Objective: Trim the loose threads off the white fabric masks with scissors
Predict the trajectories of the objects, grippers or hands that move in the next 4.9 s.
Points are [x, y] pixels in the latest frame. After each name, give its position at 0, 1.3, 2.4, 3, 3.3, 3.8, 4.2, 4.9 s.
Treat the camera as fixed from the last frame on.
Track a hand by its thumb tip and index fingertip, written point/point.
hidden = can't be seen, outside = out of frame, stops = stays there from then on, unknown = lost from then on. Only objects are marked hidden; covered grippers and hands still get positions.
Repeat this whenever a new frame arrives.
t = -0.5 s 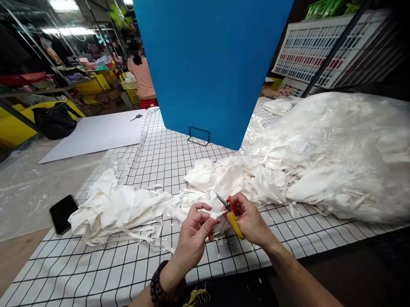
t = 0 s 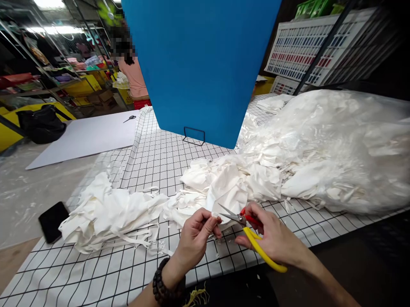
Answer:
scissors with red and yellow handles: [246, 224] [238, 231] [235, 195] [207, 259] [219, 268] [236, 210] [268, 180] [231, 154]
white fabric mask: [218, 210] [216, 214] [90, 233] [97, 239] stops
left hand: [216, 219]/[219, 222] [216, 226]/[220, 231] [89, 191]/[89, 197] [211, 208]/[206, 223] [216, 204]/[219, 210] [216, 214]/[210, 213] [207, 225]/[208, 223] [217, 240]/[226, 246]
right hand: [241, 237]/[248, 222] [234, 242]/[247, 231] [227, 195]/[234, 193] [214, 255]/[210, 249] [224, 272]/[220, 261] [231, 207]/[238, 205] [252, 182]/[266, 180] [224, 162]/[228, 157]

